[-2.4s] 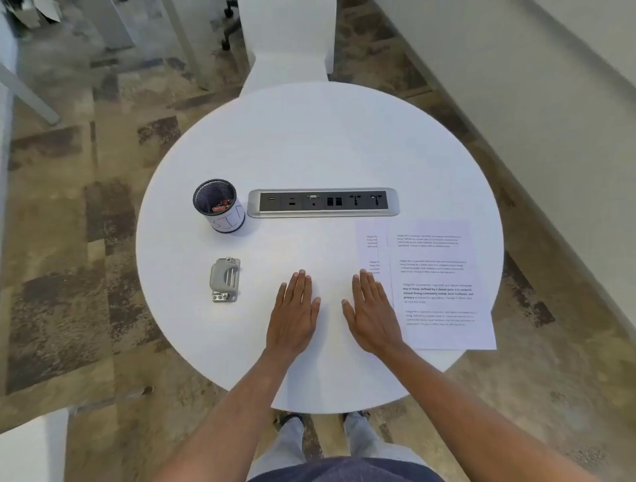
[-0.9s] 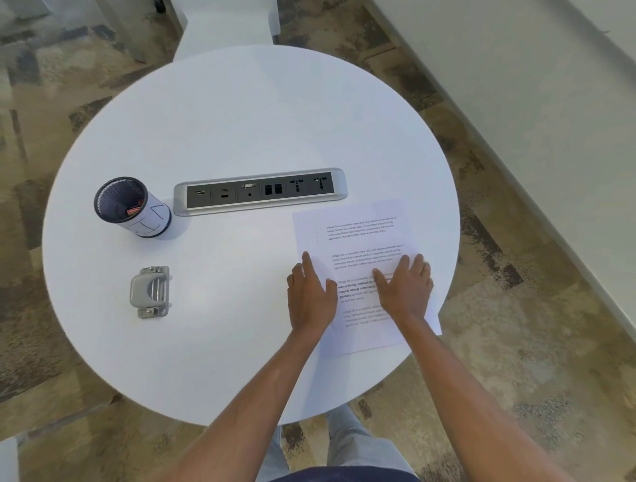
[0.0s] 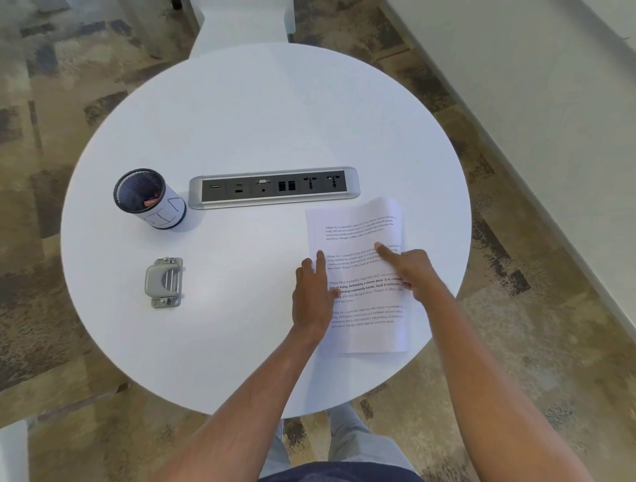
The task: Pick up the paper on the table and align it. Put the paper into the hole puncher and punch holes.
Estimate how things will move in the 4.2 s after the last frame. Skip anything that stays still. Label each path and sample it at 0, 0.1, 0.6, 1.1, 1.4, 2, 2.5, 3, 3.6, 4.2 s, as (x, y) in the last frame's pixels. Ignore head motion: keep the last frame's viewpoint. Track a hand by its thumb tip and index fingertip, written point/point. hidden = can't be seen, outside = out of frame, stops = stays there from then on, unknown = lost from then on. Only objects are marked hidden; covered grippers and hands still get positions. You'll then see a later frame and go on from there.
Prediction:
stack of printed white paper: (360, 276) (363, 272) (362, 269) (354, 203) (349, 232) (355, 188) (356, 212) (356, 189) (324, 230) (332, 216)
left hand: (335, 288)/(317, 251) (336, 288)/(316, 252) (322, 255)/(303, 250) (313, 214)/(312, 196) (315, 230)/(309, 205) (318, 207)/(316, 189) (322, 216)/(321, 203) (321, 210)/(320, 195) (312, 206)/(316, 207) (278, 244)/(279, 222)
right hand: (375, 245)/(388, 262) (376, 248)/(381, 262) (378, 263)/(376, 253) (387, 224)/(379, 206) (379, 238)/(375, 213) (381, 206)/(383, 176) (374, 217)/(374, 196) (371, 215)/(373, 190) (385, 224)/(381, 199) (389, 209)/(387, 192)

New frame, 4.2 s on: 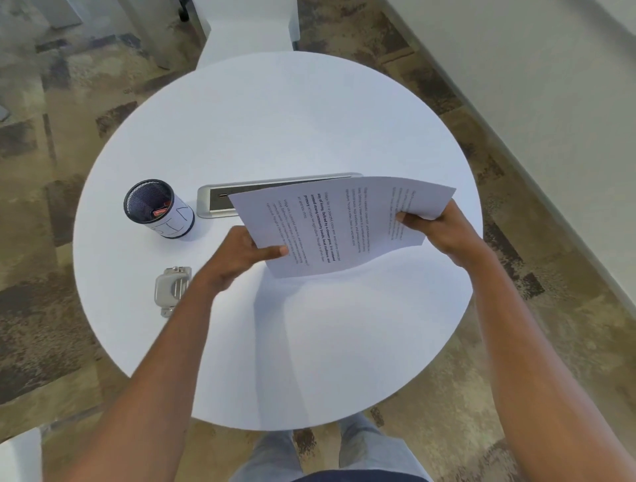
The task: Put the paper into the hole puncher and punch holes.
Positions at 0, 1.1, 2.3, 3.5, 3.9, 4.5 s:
stack of printed white paper: (340, 225) (349, 223) (343, 219) (354, 205) (354, 201) (345, 220)
left hand: (286, 253)/(287, 231) (287, 237)/(287, 227) (310, 168)/(310, 170) (311, 228)/(309, 219) (311, 221)/(310, 210) (317, 187)/(317, 193)
right hand: (397, 215)/(396, 198) (398, 228)/(399, 209) (383, 218)/(377, 211) (381, 233)/(378, 215) (380, 227)/(378, 206) (416, 217)/(426, 167)

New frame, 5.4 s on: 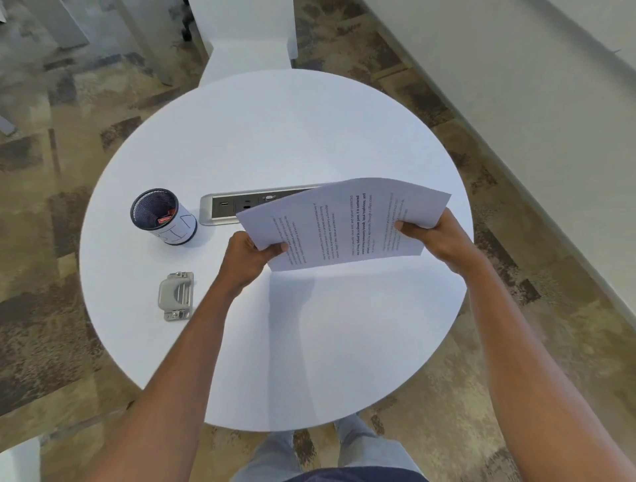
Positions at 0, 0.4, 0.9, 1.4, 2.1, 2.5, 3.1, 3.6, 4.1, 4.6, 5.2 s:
stack of printed white paper: (344, 227) (344, 231) (345, 232) (338, 235) (339, 271) (299, 265) (254, 303) (270, 303) (282, 297) (282, 295) (272, 294)
gray metal hole puncher: (176, 296) (176, 296) (176, 296) (176, 296) (176, 296) (176, 296) (176, 296) (165, 295) (195, 293) (205, 292) (204, 292)
left hand: (284, 247)/(281, 233) (286, 244)/(282, 229) (288, 246)/(283, 232) (279, 229)/(278, 222) (270, 244)/(278, 230) (241, 238)/(243, 233) (193, 233)/(193, 227) (168, 287)/(166, 293) (200, 293)/(194, 292) (207, 294)/(198, 291) (206, 294)/(198, 292)
right hand: (396, 224)/(396, 209) (397, 237)/(397, 221) (397, 238)/(398, 220) (403, 242)/(397, 229) (371, 210)/(352, 214) (320, 250)/(317, 251) (284, 294)/(283, 291) (289, 303)/(290, 297) (301, 299)/(300, 291) (301, 296)/(300, 289) (292, 295)/(290, 290)

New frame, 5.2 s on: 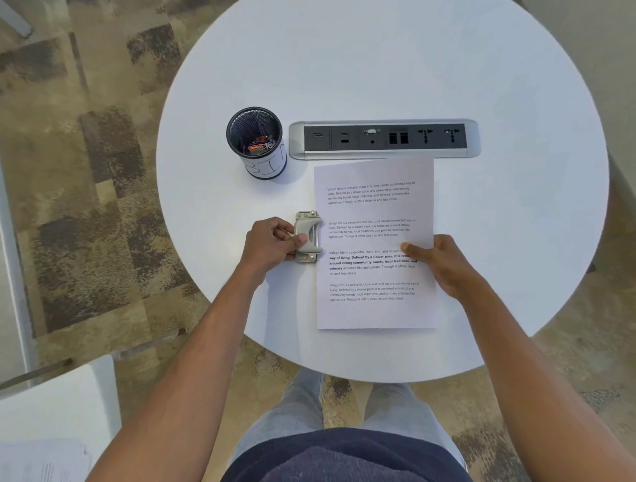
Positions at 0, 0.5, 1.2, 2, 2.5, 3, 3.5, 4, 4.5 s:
stack of printed white paper: (375, 244) (374, 243) (374, 237) (366, 235) (364, 236) (365, 236) (365, 237) (367, 238) (384, 241)
left hand: (305, 238)/(293, 235) (305, 238)/(293, 235) (305, 238)/(293, 234) (308, 236)/(294, 235) (307, 237)/(292, 238) (308, 234)/(282, 249) (311, 235)/(289, 244) (307, 237)/(295, 242) (299, 239)/(286, 245)

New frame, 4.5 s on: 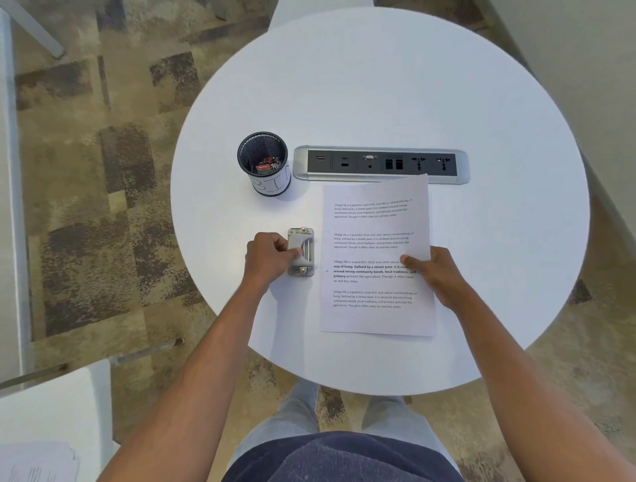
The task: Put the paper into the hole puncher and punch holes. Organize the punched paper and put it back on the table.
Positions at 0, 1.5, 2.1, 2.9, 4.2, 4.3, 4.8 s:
stack of printed white paper: (378, 257) (397, 251) (444, 199) (436, 224) (478, 229) (466, 219) (453, 184)
left hand: (297, 252)/(286, 257) (339, 235)/(333, 244) (381, 205)/(386, 197) (374, 228)/(382, 226) (444, 219)/(432, 209) (408, 225)/(392, 201) (353, 198)/(355, 184)
right hand: (400, 259)/(398, 252) (423, 252)/(417, 245) (469, 225)/(468, 208) (465, 231)/(466, 225) (520, 227)/(516, 214) (524, 223)/(518, 204) (509, 198)/(513, 181)

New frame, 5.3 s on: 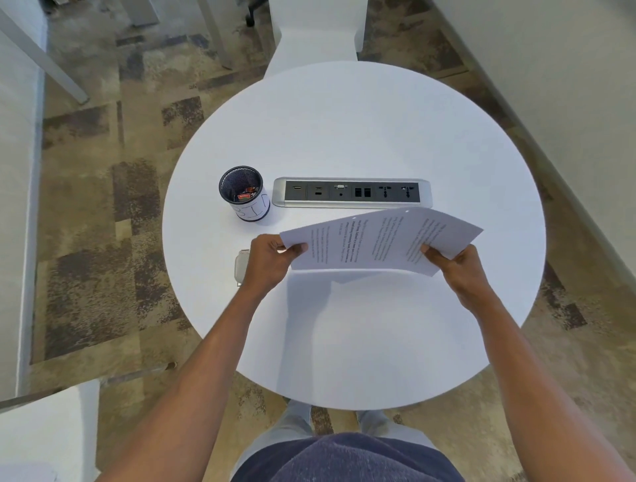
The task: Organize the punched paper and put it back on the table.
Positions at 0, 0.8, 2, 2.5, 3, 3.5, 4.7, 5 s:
stack of printed white paper: (376, 241) (386, 220) (394, 202) (375, 235) (398, 210) (405, 223) (429, 267) (448, 247)
left hand: (304, 246)/(302, 236) (312, 197)/(317, 200) (344, 241)/(345, 225) (328, 255)/(330, 244) (333, 232)/(337, 224) (352, 206)/(357, 208) (404, 192)/(401, 166) (366, 243)/(371, 262)
right hand: (423, 248)/(423, 236) (445, 232)/(471, 201) (420, 226)/(422, 208) (405, 249)/(407, 232) (413, 239)/(419, 218) (416, 265)/(412, 256) (458, 239)/(457, 250) (486, 240)/(483, 245)

